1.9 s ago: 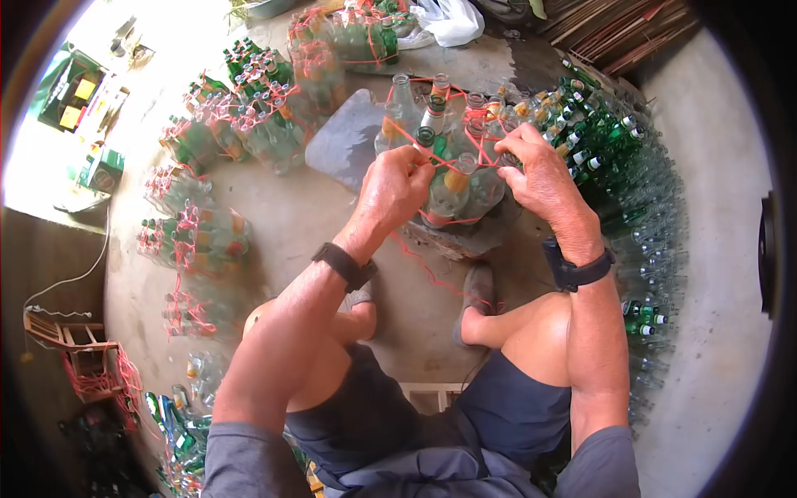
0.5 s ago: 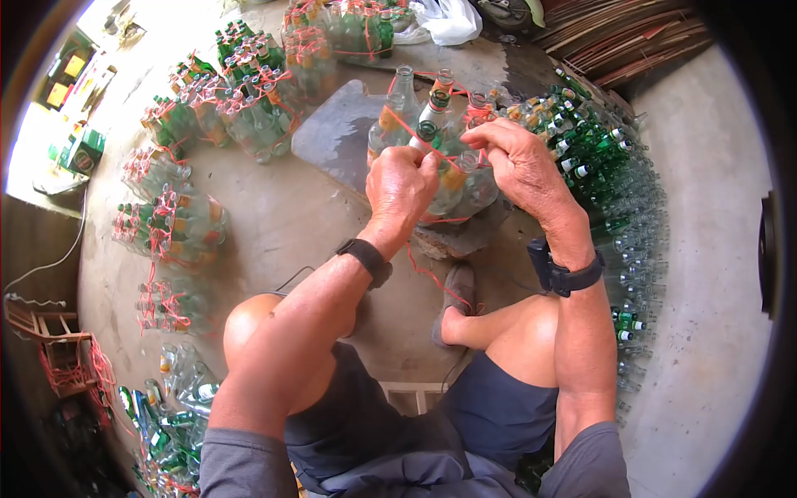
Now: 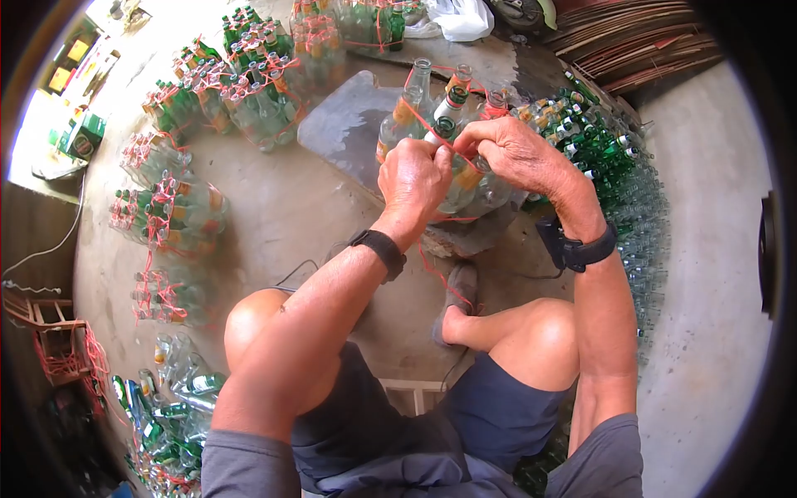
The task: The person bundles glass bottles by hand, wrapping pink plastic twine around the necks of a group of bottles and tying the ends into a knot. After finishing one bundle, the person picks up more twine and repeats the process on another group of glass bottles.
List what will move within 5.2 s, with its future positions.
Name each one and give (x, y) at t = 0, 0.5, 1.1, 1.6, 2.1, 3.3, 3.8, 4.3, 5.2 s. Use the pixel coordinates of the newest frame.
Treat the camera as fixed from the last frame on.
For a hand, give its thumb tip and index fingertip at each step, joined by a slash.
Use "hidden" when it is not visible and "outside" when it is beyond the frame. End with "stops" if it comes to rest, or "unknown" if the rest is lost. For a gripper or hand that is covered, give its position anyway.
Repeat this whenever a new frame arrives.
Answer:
pink plastic twine: (448, 144) (452, 146) (454, 148) (461, 152) (469, 151) (467, 151) (466, 152) (465, 155) (455, 153)
left hand: (446, 150)/(436, 160) (445, 146)/(432, 163) (452, 151)/(443, 156) (458, 154)/(448, 171) (460, 152)/(454, 168) (459, 157)/(459, 164) (455, 161)/(454, 165) (441, 161)/(431, 169) (434, 155)/(423, 160)
right hand: (489, 148)/(463, 150) (478, 148)/(466, 149) (485, 141)/(489, 136) (477, 144)/(489, 136) (498, 142)/(512, 131) (497, 112)/(497, 117) (498, 112)/(494, 110) (507, 112)/(495, 112) (483, 147)/(492, 122)

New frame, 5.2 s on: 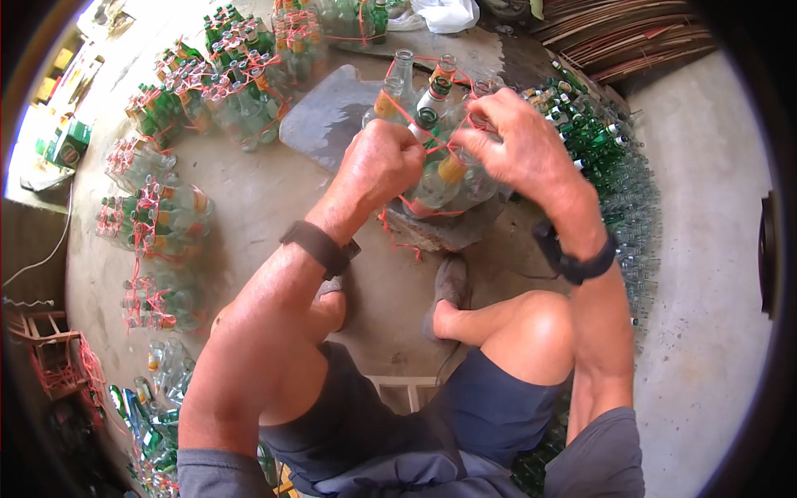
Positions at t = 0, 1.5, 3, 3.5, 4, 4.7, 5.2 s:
pink plastic twine: (438, 146) (447, 134) (409, 115) (438, 135) (433, 143) (419, 142) (410, 139)
left hand: (416, 149)/(405, 154) (436, 106)/(426, 112) (403, 111)/(394, 110) (430, 140)/(414, 147) (420, 145)/(417, 144) (421, 147)/(412, 165) (408, 152)/(402, 166)
right hand: (468, 138)/(477, 113) (460, 145)/(476, 120) (457, 146)/(474, 104) (488, 144)/(475, 108) (490, 141)/(477, 111) (456, 135)/(435, 118) (449, 145)/(426, 142)

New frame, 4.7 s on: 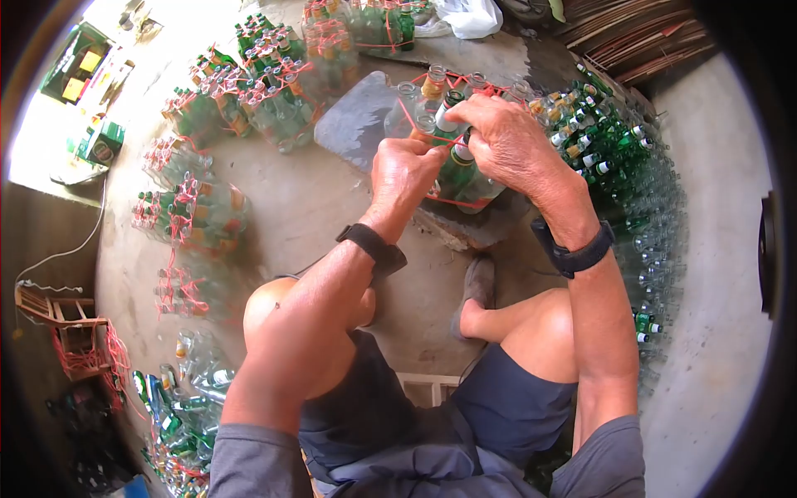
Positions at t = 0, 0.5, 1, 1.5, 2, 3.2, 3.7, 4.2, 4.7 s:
pink plastic twine: (442, 141) (435, 139) (440, 142) (438, 134) (447, 134) (460, 133) stops
left hand: (445, 146)/(437, 163) (433, 151)/(429, 164) (436, 147)/(430, 163) (442, 141)/(438, 166) (450, 138)/(447, 161) (455, 140)/(453, 161) (452, 138)/(451, 156) (452, 140)/(451, 157) (453, 150)/(455, 165)
right hand: (475, 133)/(455, 118) (470, 144)/(449, 141) (463, 141)/(462, 136) (464, 140)/(459, 130) (469, 110)/(468, 105) (471, 108)/(483, 92) (475, 91)/(475, 80) (455, 81)/(457, 74) (447, 86)/(447, 79)

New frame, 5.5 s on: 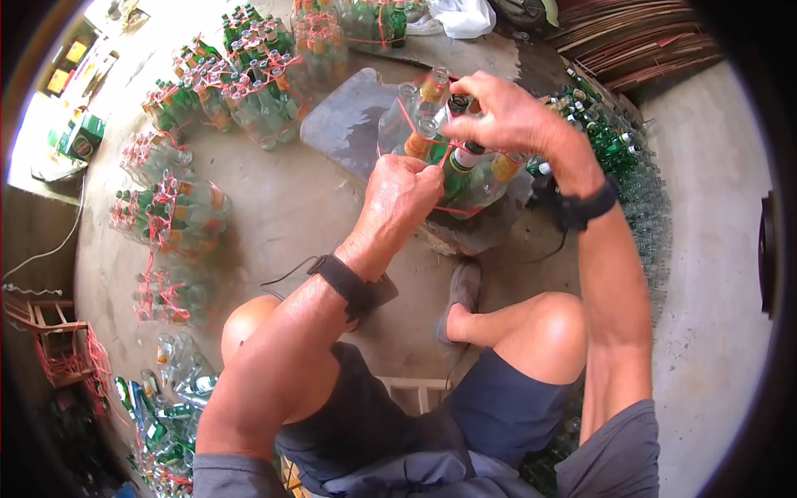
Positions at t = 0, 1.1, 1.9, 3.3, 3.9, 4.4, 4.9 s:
pink plastic twine: (446, 156) (442, 148) (438, 124) (434, 138) (451, 153) stops
left hand: (435, 175)/(434, 197) (432, 161)/(416, 172) (424, 97)/(416, 103) (417, 140)/(413, 138) (444, 159)/(433, 155) (435, 165)/(431, 166) (441, 158)/(436, 161)
right hand: (455, 127)/(451, 96) (460, 142)/(456, 92) (460, 138)/(451, 95) (483, 135)/(460, 97) (495, 136)/(467, 104) (493, 138)/(466, 105) (471, 145)/(456, 137)

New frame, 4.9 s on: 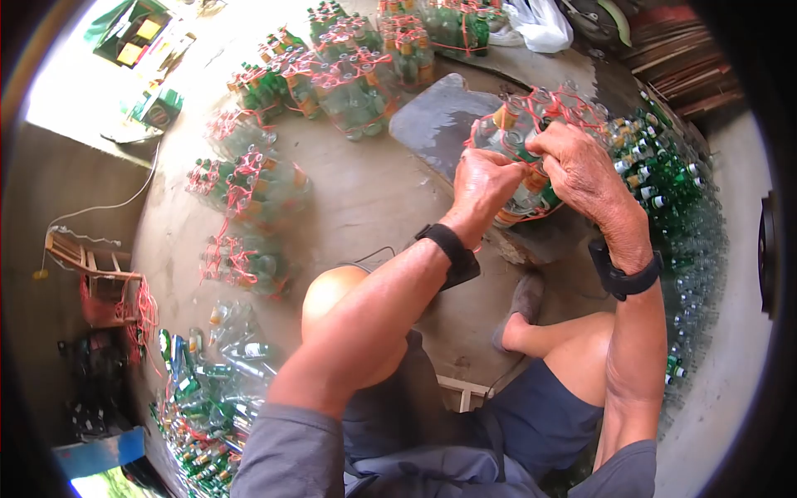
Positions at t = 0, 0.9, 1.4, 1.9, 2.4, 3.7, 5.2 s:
left hand: (522, 165)/(517, 168) (518, 165)/(504, 182) (525, 164)/(510, 189) (521, 160)/(513, 184) (524, 162)/(519, 184) (525, 168)/(525, 181) (504, 160)/(490, 184)
right hand: (550, 155)/(537, 147) (543, 158)/(534, 162) (545, 154)/(547, 154) (561, 141)/(562, 139) (547, 142)/(561, 138) (547, 108)/(546, 106) (532, 158)/(556, 119)

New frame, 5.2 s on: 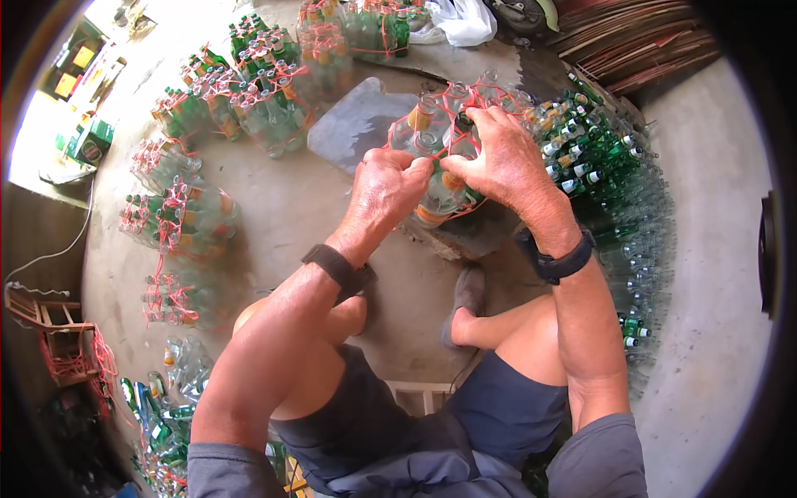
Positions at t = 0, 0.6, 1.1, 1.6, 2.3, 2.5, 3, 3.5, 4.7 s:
bundle of glass bottles: (451, 152) (451, 152) (459, 154) (461, 153) (454, 152) (458, 152) (471, 152) (468, 145) (467, 143)
pink plastic twine: (440, 154) (435, 158) (446, 146) (445, 132) (439, 121) (448, 121) (473, 137) (468, 135) (464, 128)
left hand: (419, 162)/(408, 189) (417, 166)/(398, 189) (434, 137)/(420, 146) (437, 117)/(427, 117) (413, 123)/(409, 119) (422, 127)/(411, 124) (444, 146)/(436, 148) (440, 143)/(431, 147) (464, 162)/(454, 160)
right hand: (450, 155)/(474, 112) (458, 150)/(475, 120) (462, 148)/(474, 125) (457, 158)/(472, 124) (462, 156)/(473, 118) (477, 152)/(478, 124) (502, 157)/(487, 121) (490, 167)/(494, 157) (512, 151)/(503, 144)

